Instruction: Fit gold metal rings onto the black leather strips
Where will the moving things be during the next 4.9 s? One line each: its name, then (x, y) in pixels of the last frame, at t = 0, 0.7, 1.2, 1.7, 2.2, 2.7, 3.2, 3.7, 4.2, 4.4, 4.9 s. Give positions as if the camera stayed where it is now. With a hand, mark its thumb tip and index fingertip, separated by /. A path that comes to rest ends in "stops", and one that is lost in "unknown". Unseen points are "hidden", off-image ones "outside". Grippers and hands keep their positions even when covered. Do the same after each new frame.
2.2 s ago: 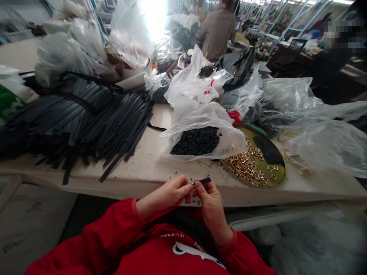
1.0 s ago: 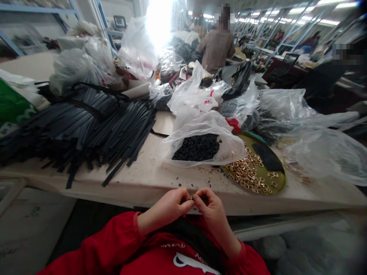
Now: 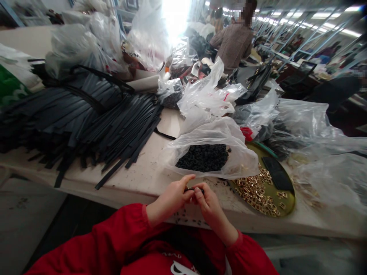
black leather strip: (190, 189) (192, 181) (194, 185) (198, 184) (194, 192) (191, 197) (191, 210) (195, 213) (194, 222) (193, 228) (194, 240)
gold metal ring: hidden hidden hidden hidden hidden (200, 200) (203, 211) hidden hidden hidden (212, 238)
small black loop: hidden hidden hidden (206, 183) (201, 191) (202, 204) (199, 212) (197, 213) (197, 223) (194, 230) (196, 241)
left hand: (194, 193)/(197, 177) (191, 185)/(194, 186) (194, 189)/(195, 190) (200, 186)/(199, 190) (200, 193)/(201, 197) (197, 200)/(194, 193) (195, 216)/(200, 216) (198, 220)/(204, 215) (197, 228)/(203, 219) (191, 230)/(202, 221) (199, 245)/(202, 226)
right hand: (196, 190)/(193, 191) (213, 165)/(211, 167) (205, 168)/(204, 166) (211, 182)/(209, 185) (204, 190)/(204, 187) (207, 198)/(203, 197) (204, 209)/(209, 214) (202, 211)/(203, 212) (201, 220)/(202, 221) (199, 231)/(198, 230) (200, 237)/(202, 237)

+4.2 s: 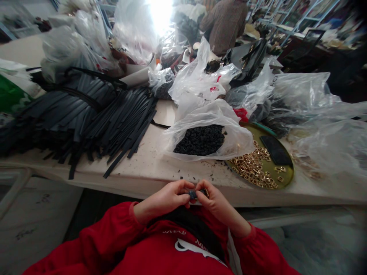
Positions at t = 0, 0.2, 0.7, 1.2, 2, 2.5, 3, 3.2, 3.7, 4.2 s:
black leather strip: (190, 195) (189, 199) (189, 205) (190, 206) (192, 215) (190, 204) (184, 171) (181, 169) (180, 169) (183, 168)
black leather strip: hidden hidden hidden hidden hidden hidden hidden hidden (147, 138) (179, 188)
small black loop: (193, 195) (190, 201) (191, 208) (191, 207) (193, 219) (191, 205) hidden hidden hidden hidden
left hand: (192, 198)/(198, 192) (187, 200)/(197, 193) (193, 209)/(197, 196) (193, 207)/(190, 210) (196, 221)/(191, 228) (193, 208)/(191, 214) (177, 169)/(174, 170) (156, 151)/(154, 154) (149, 153)/(147, 155) (176, 204)/(182, 195)
right hand: (196, 192)/(197, 194) (194, 201)/(194, 200) (195, 205)/(197, 205) (194, 203)/(196, 203) (196, 215)/(198, 216) (195, 200)/(192, 198) (207, 172)/(206, 173) (206, 169)/(206, 168) (208, 173)/(207, 170) (188, 175)/(191, 180)

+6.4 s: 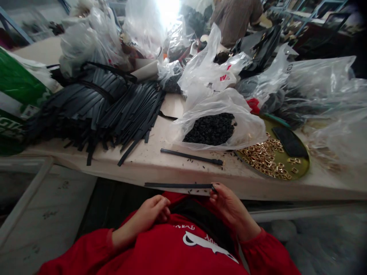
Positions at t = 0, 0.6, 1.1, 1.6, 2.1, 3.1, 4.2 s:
black leather strip: (179, 186) (195, 185) (197, 182) (203, 180) stops
small black loop: (213, 188) (218, 176) (221, 176) (218, 177) (218, 176) (211, 176) (205, 178)
left hand: (169, 194)/(171, 200) (202, 176)/(202, 183) (200, 178)/(204, 181) (203, 181)/(206, 184) (201, 185)/(205, 186) (203, 181)/(205, 186) (202, 181)/(202, 186)
right hand: (213, 185)/(214, 186) (221, 175)/(222, 175) (222, 174)/(221, 172) (221, 179)/(222, 177) (219, 178)/(219, 173) (213, 177)/(214, 178) (208, 180)/(207, 173)

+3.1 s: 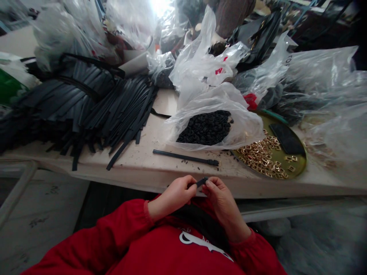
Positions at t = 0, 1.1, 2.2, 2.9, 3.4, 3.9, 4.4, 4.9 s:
black leather strip: (197, 184) (195, 184) (196, 185) (199, 169) (204, 169) (200, 174) (197, 179) (192, 166)
gold metal ring: hidden hidden hidden hidden hidden hidden (282, 148) (202, 172)
left hand: (196, 186)/(198, 191) (195, 186)/(195, 191) (197, 186)/(192, 194) (199, 170)/(195, 176) (208, 171)/(200, 178) (205, 177)/(199, 182) (200, 181)/(197, 186) (198, 168)/(196, 173)
right hand: (206, 182)/(208, 182) (202, 185)/(200, 177) (204, 182)/(202, 183) (270, 145)/(272, 142) (253, 135)/(253, 130) (276, 151)/(274, 149) (280, 147)/(274, 149) (202, 176)/(199, 174)

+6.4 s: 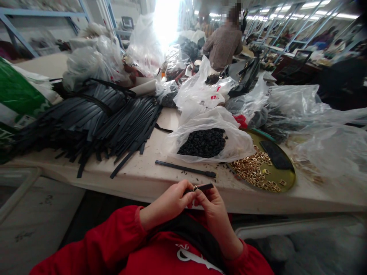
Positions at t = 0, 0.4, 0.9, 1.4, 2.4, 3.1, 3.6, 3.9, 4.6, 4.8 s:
black leather strip: (193, 189) (195, 191) (196, 192) (190, 173) (192, 189) (188, 183) (188, 193) (189, 196) (193, 203) (192, 206)
gold metal ring: (195, 188) (193, 194) (193, 190) hidden hidden (192, 183) (197, 193) (200, 193) (206, 201) (208, 203)
small black loop: hidden hidden hidden hidden (200, 188) (194, 184) (193, 203) (197, 195) (196, 203) (193, 206)
left hand: (195, 193)/(194, 197) (193, 195)/(191, 196) (196, 194)/(193, 194) (189, 174)/(193, 177) (191, 190)/(192, 197) (190, 185)/(194, 177) (194, 193)/(189, 191) (194, 198)/(195, 194) (196, 206)/(199, 200) (195, 209)/(198, 198)
right hand: (198, 190)/(198, 190) (202, 188)/(198, 194) (198, 194)/(197, 197) (206, 149)/(205, 149) (200, 185)/(196, 185) (200, 183)/(197, 187) (196, 196)/(199, 198) (200, 188)/(206, 194) (197, 202)/(198, 203) (198, 204)/(199, 206)

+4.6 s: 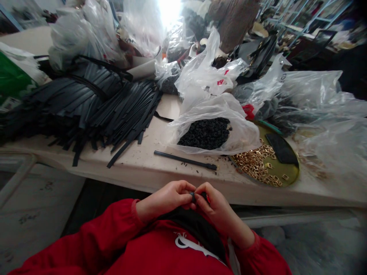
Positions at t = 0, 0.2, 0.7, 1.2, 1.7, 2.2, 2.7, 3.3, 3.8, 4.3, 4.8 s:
black leather strip: (192, 196) (190, 200) (190, 212) (191, 207) (192, 204) (196, 210) (198, 183) (161, 167) (180, 159) (177, 158) (177, 158)
black leather strip: (127, 144) (127, 144) (127, 144) (127, 144) (127, 144) (127, 144) (127, 144) (127, 144) (119, 147) (128, 138) (168, 179)
gold metal ring: (205, 194) (206, 197) (208, 206) (208, 204) (207, 205) (210, 202) (213, 188) (215, 175) (216, 172) (216, 170) (216, 167)
small black loop: (194, 197) (191, 199) (192, 208) (194, 205) (194, 201) (198, 204) hidden hidden hidden hidden hidden
left hand: (194, 200)/(197, 193) (193, 203)/(197, 192) (193, 210)/(188, 222) (192, 212)/(191, 220) (196, 206)/(188, 218) (197, 205)/(193, 217) (202, 186)/(195, 196) (200, 173)/(194, 178) (150, 138)/(148, 137) (149, 142)/(143, 145) (174, 178)/(169, 180)
right hand: (196, 196)/(196, 197) (196, 197)/(197, 199) (197, 206)/(196, 208) (198, 204)/(194, 201) (198, 201)/(194, 195) (202, 201)/(197, 195) (205, 184)/(199, 179) (207, 168)/(205, 165) (203, 163)/(208, 157) (208, 173)/(203, 164) (208, 179)/(207, 174)

